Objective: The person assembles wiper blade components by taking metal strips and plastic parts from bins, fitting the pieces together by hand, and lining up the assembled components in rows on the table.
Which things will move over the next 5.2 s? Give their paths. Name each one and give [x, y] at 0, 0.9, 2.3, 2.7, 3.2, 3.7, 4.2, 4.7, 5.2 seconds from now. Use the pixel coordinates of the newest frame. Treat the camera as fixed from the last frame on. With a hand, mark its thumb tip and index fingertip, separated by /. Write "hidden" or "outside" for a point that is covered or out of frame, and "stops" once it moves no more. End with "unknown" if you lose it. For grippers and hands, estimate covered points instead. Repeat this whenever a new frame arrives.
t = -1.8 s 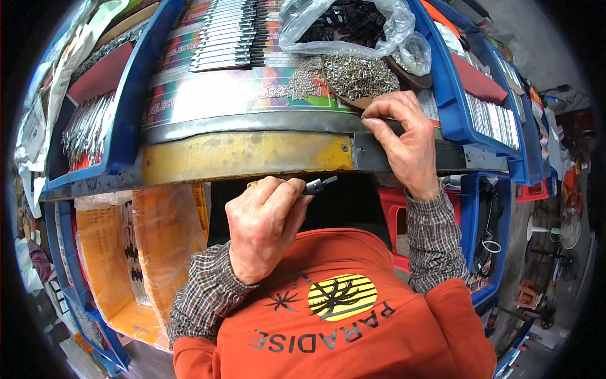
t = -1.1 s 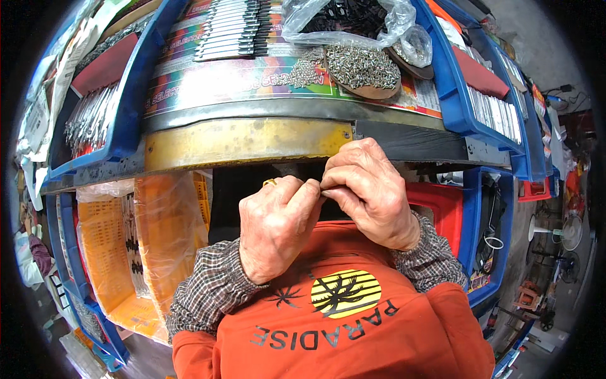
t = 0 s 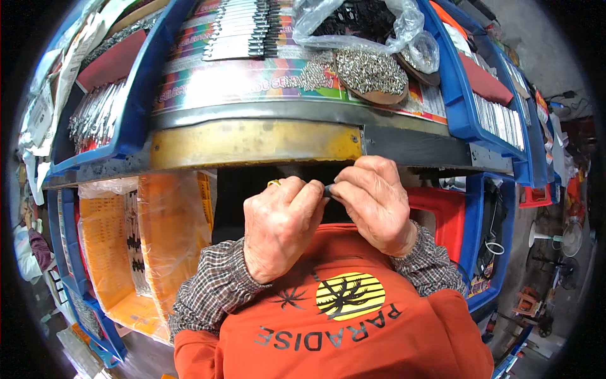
assembled metal component with black plastic head: [326, 190] [327, 183] [245, 12] outside outside outside outside stops
left hand: [319, 200]/[317, 193] [317, 193]/[319, 181] [240, 19]/[239, 9] outside outside outside outside [117, 89]/[116, 86] [124, 98]/[121, 95]
right hand: [344, 204]/[340, 185] [338, 187]/[335, 167] [356, 145]/[358, 133] [355, 159]/[359, 144] [354, 169]/[356, 149] [353, 166]/[356, 148] [361, 155]/[362, 144] [363, 142]/[363, 136] [375, 142]/[370, 139]

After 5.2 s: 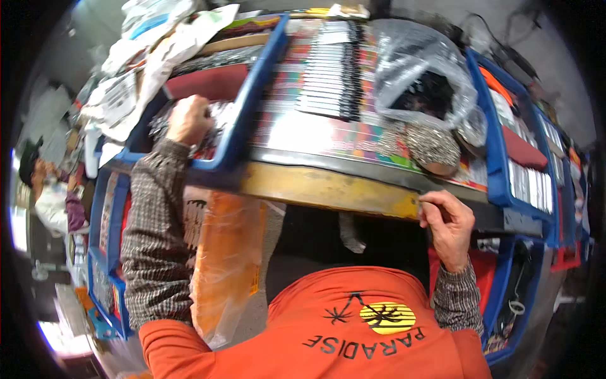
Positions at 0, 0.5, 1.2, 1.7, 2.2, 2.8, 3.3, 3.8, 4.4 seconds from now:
pointed silver metal strip: hidden hidden hidden hidden [182, 97] [343, 196] [372, 231] [382, 236] [384, 236]
flat silver metal strip: hidden hidden hidden [519, 165] [534, 167] [450, 223] [390, 238] stops
left hand: [207, 117]/[204, 114] [192, 121]/[188, 119] [176, 120]/[174, 120] [169, 101]/[171, 96] [176, 113]/[180, 100] [341, 207]/[341, 191] [374, 229]/[377, 222] [386, 236]/[385, 231] [384, 236]/[386, 232]
right hand: [425, 202]/[422, 199] [490, 200]/[491, 194] [519, 166]/[518, 161] [518, 167]/[520, 158] [527, 169]/[529, 168] [440, 221]/[448, 217] [381, 249]/[383, 209] stops

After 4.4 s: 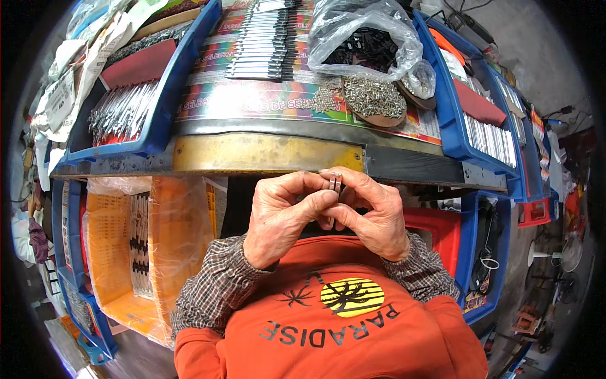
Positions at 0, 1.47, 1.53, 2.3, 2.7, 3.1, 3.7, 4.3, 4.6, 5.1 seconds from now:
pointed silver metal strip: [330, 196] [324, 178] [323, 177] [303, 168] [304, 170] [316, 180] [323, 202] [326, 220] hidden hidden
flat silver metal strip: [337, 197] [328, 177] [327, 176] [309, 166] [309, 170] [322, 180] [327, 201] [327, 221] hidden hidden
black plastic head piece: hidden hidden hidden hidden [385, 48] [371, 147] [350, 188] [338, 214] [336, 221] [334, 228]
left hand: [330, 196]/[333, 192] [333, 179]/[330, 167] [329, 179]/[326, 168] [307, 172]/[305, 160] [306, 174]/[305, 164] [317, 183]/[316, 173] [325, 205]/[329, 194] [321, 223]/[325, 214] [319, 231]/[324, 221] [322, 236]/[322, 226]
right hand: [326, 209]/[325, 169] [343, 171]/[341, 161] [353, 157]/[351, 150] [388, 48]/[389, 47] [384, 51]/[387, 44] [371, 152]/[366, 133] [353, 193]/[345, 177] [343, 215]/[334, 206] [335, 229]/[331, 215] [335, 233]/[333, 221]

